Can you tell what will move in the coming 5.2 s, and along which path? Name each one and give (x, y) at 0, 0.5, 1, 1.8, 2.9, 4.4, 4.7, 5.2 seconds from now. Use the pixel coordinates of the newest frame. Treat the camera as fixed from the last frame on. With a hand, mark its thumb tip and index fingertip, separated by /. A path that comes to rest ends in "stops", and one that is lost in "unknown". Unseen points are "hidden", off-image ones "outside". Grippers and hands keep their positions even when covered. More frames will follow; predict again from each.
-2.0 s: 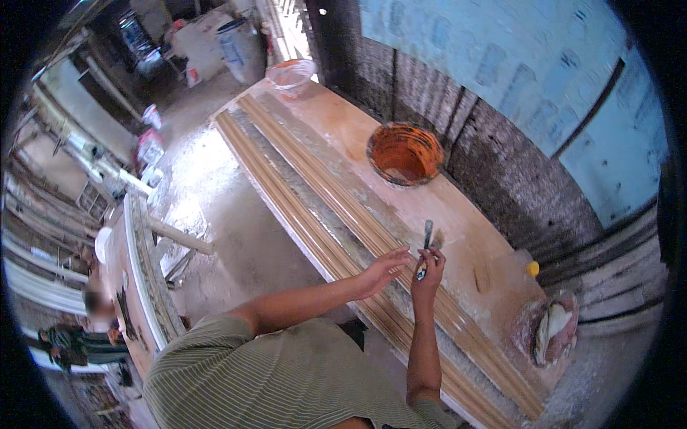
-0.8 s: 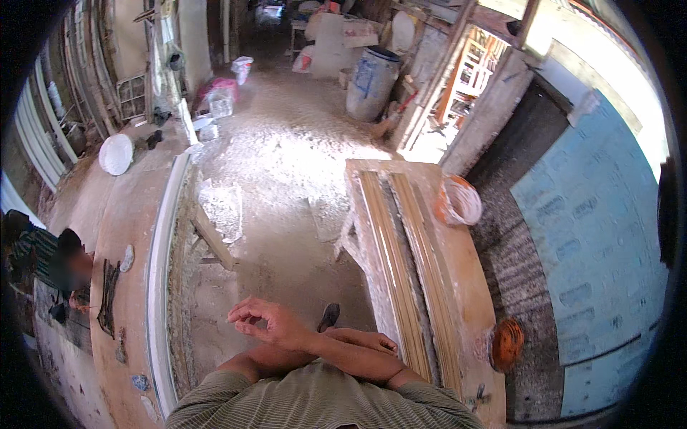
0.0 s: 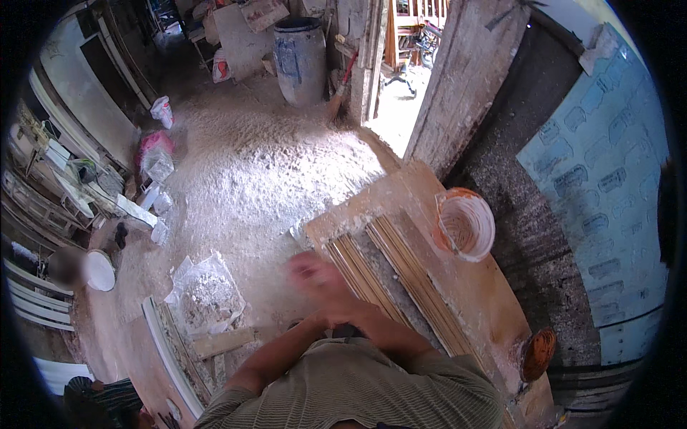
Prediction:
orange bucket coated with white plaster: (464, 224) (468, 233) (383, 125) (237, 66) (235, 38) (257, 29) (268, 27) (273, 22)
yellow plastic water dipper: hidden hidden hidden hidden (276, 27) (303, 58) (300, 29) (300, 14)
left hand: (368, 324)/(377, 323) (228, 225)/(233, 229) (225, 130)/(229, 133) (222, 67)/(219, 66) (225, 40)/(223, 43) (243, 31)/(244, 32) (252, 27)/(254, 30) (259, 20)/(261, 24)
right hand: (294, 278)/(291, 271) (466, 253)/(462, 255) (382, 146)/(389, 148) (249, 58)/(251, 62) (246, 30)/(247, 33) (303, 58)/(304, 59) (300, 28)/(300, 30) (295, 11)/(300, 14)

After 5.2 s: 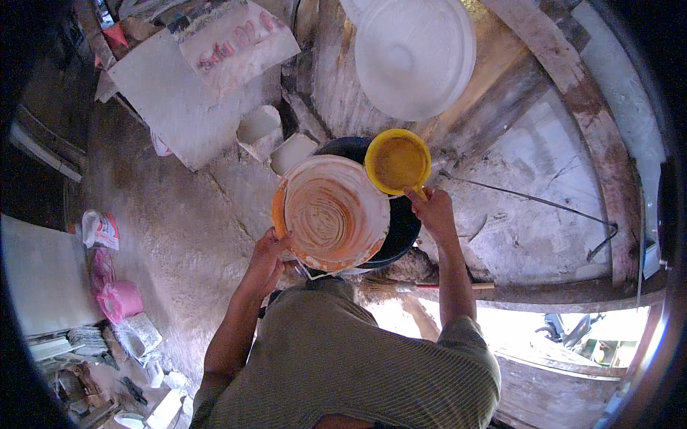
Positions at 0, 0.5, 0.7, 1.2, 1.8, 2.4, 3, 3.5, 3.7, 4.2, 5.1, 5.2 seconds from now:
orange bucket coated with white plaster: (331, 213) (325, 214) (324, 216) (325, 215) (324, 215) (324, 217) (324, 215) (319, 216) (319, 217) (317, 220) (324, 216) (322, 216)
yellow plastic water dipper: (398, 162) (379, 164) (365, 168) (382, 171) (393, 169) (406, 168) (393, 163) (393, 158) (402, 156) (398, 163) (404, 168) (395, 175)
left hand: (290, 234)/(292, 228) (283, 236)/(284, 237) (282, 236)/(283, 235) (281, 242)/(282, 239) (283, 242)/(282, 240) (278, 243)/(280, 238) (280, 241)/(282, 236) (287, 239)/(288, 241) (288, 237)/(289, 238) (290, 237)/(292, 238) (293, 237)/(295, 228) (290, 239)/(293, 230)
right hand: (408, 191)/(417, 206) (394, 202)/(410, 198) (386, 213)/(396, 204) (372, 204)/(375, 196) (350, 213)/(353, 209) (411, 199)/(415, 202) (404, 215)/(413, 208) (403, 210)/(410, 202) (409, 208)/(418, 200) (410, 210)/(418, 200) (415, 197)/(419, 196) (405, 201)/(406, 206)

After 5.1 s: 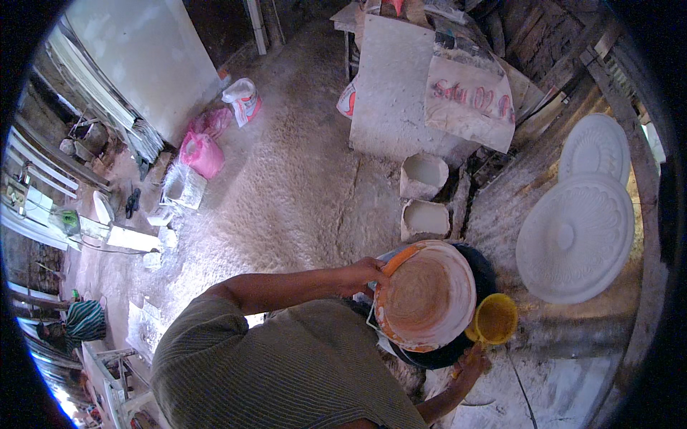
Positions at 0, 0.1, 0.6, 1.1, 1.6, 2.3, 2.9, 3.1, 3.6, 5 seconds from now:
orange bucket coated with white plaster: (425, 296) (423, 294) (385, 232) (272, 117) (247, 81) (263, 94) (262, 101) stops
yellow plastic water dipper: (494, 320) (483, 316) (414, 295) hidden hidden hidden hidden hidden hidden hidden
left hand: (391, 285)/(396, 279) (387, 283)/(394, 279) (344, 240)/(350, 236) (257, 144)/(261, 144) (229, 97)/(240, 103) (235, 105)/(238, 110) (235, 96)/(235, 102) (235, 96)/(238, 97) (233, 104)/(236, 108) (235, 114)/(239, 111)
right hand: (478, 344)/(478, 345) (467, 339)/(463, 342) (361, 286)/(362, 270) (274, 156)/(270, 149) (244, 67)/(249, 68) (267, 92)/(275, 95) (260, 85)/(271, 81) (247, 86)/(254, 83) (259, 81)/(259, 84) (251, 83)/(251, 89)

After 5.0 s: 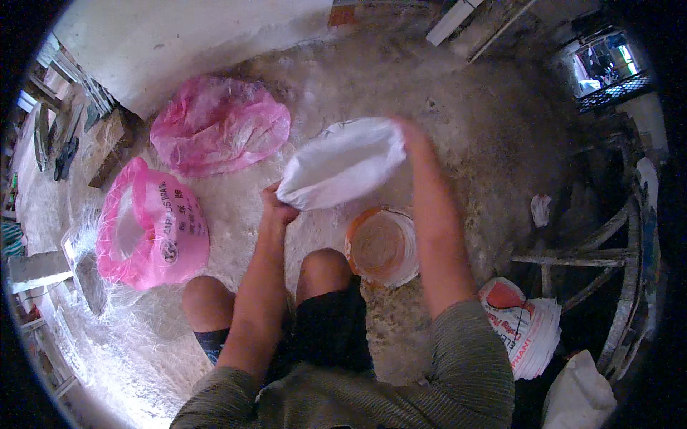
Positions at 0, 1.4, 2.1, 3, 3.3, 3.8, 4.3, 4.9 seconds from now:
left hand: (285, 177)/(303, 171) (288, 177)/(304, 174) (319, 162)/(305, 135) (316, 190)/(313, 160) (320, 192)/(314, 163) (325, 197)/(314, 163) (318, 201)/(312, 163) (328, 202)/(320, 159)
right hand: (387, 112)/(373, 126) (363, 137)/(377, 139) (349, 162)/(361, 150) (342, 160)/(327, 168) (382, 162)/(366, 160) (395, 239)/(385, 238) (352, 167)/(357, 154) (334, 192)/(333, 186)

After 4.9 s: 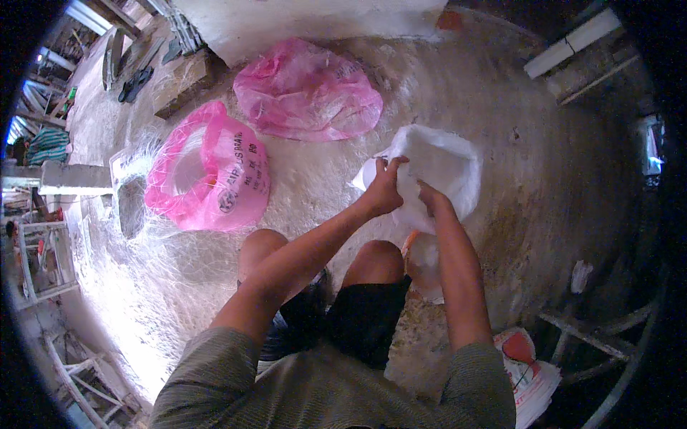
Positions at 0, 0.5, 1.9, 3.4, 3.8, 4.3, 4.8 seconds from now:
left hand: (401, 201)/(406, 158) (400, 194)/(406, 158) (412, 197)/(418, 163) (389, 179)/(397, 141) (395, 193)/(408, 157) (408, 200)/(418, 169) (401, 200)/(414, 162)
right hand: (406, 193)/(406, 186) (442, 208)/(439, 197) (423, 186)/(427, 177) (458, 208)/(463, 200) (433, 163)/(440, 157) (450, 191)/(442, 189) (468, 233)/(463, 225)

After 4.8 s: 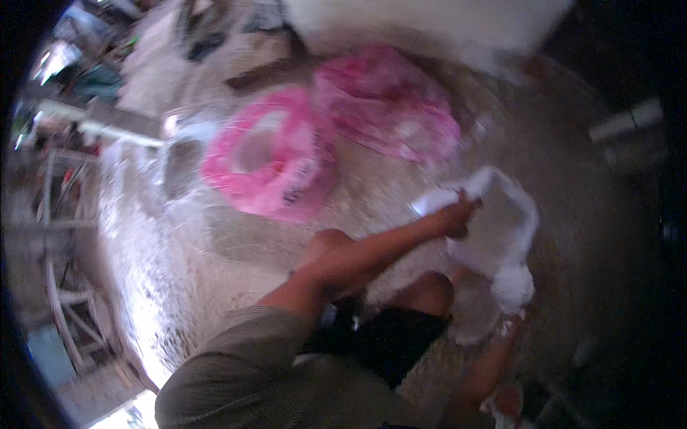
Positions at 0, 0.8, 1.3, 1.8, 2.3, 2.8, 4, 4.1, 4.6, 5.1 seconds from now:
right hand: (505, 284)/(502, 276) (495, 239)/(502, 231) (474, 216)/(480, 208) (502, 242)/(498, 237) (501, 300)/(500, 289) (476, 315)/(476, 307) (474, 215)/(483, 208) (481, 213)/(489, 206) (463, 241)/(467, 237) (505, 265)/(496, 256)

